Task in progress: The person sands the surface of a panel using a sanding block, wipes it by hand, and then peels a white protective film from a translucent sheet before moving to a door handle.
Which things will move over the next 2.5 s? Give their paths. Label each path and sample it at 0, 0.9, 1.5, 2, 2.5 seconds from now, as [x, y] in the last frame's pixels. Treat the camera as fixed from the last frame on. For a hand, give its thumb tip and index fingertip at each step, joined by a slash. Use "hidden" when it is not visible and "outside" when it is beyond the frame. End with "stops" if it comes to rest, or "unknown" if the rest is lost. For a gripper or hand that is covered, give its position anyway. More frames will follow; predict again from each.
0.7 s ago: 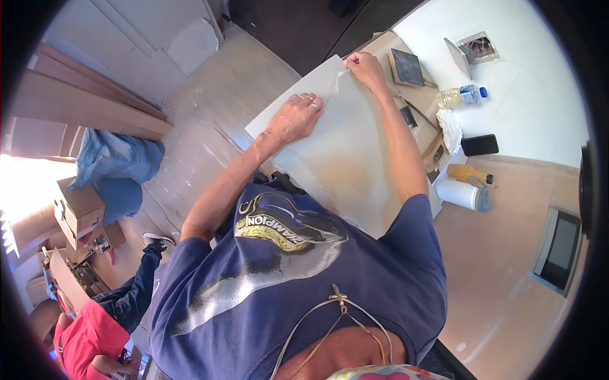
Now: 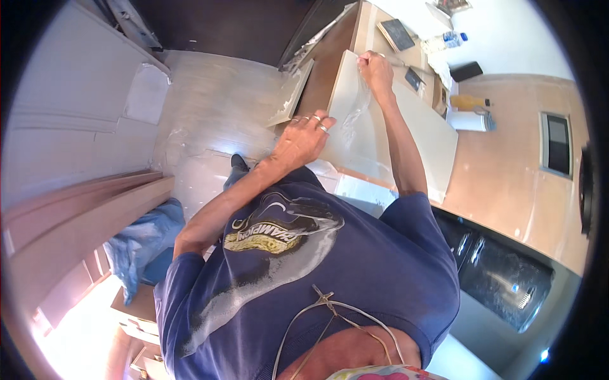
clear plastic protective film: [355, 109] [344, 134] [336, 126] stops
left hand: [323, 136]/[332, 122] [346, 58]/[347, 53] [345, 55]/[345, 53] [347, 70]/[348, 72] [343, 54]/[344, 58]
right hand: [359, 59]/[363, 59] [353, 64]/[359, 65] [349, 66]/[358, 58] [340, 71]/[346, 76] [352, 79]/[351, 86]

